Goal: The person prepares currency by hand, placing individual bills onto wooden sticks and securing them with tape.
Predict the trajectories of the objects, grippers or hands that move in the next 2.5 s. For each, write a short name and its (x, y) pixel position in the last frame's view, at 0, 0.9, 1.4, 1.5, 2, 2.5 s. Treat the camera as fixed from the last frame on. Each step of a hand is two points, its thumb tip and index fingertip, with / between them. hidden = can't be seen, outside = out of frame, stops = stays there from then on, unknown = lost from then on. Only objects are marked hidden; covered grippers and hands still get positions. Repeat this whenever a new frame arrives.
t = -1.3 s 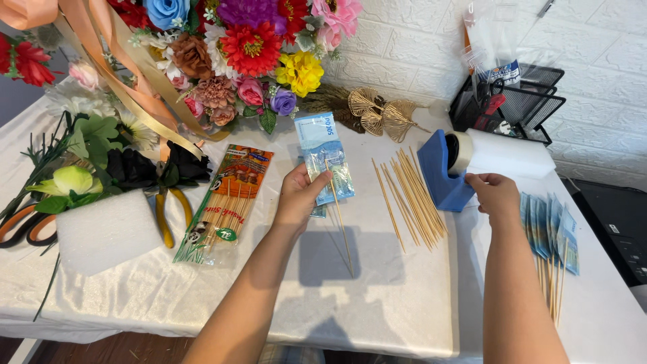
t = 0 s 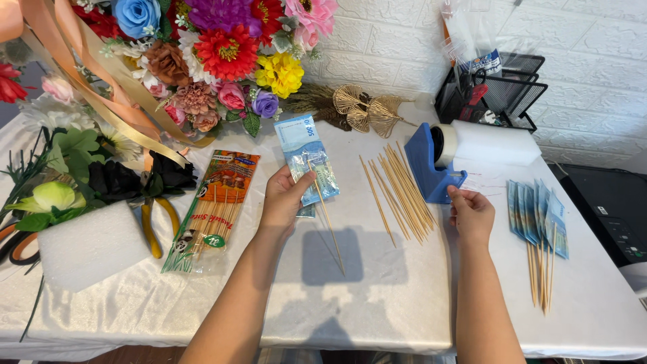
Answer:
small piece of clear tape: (450, 186) (323, 167) (317, 168) (315, 167) (309, 164) hidden
right hand: (449, 188)/(455, 195) (334, 167)/(336, 166) (322, 166)/(321, 168) (322, 166)/(321, 168) (313, 161)/(318, 171) (306, 157)/(324, 178)

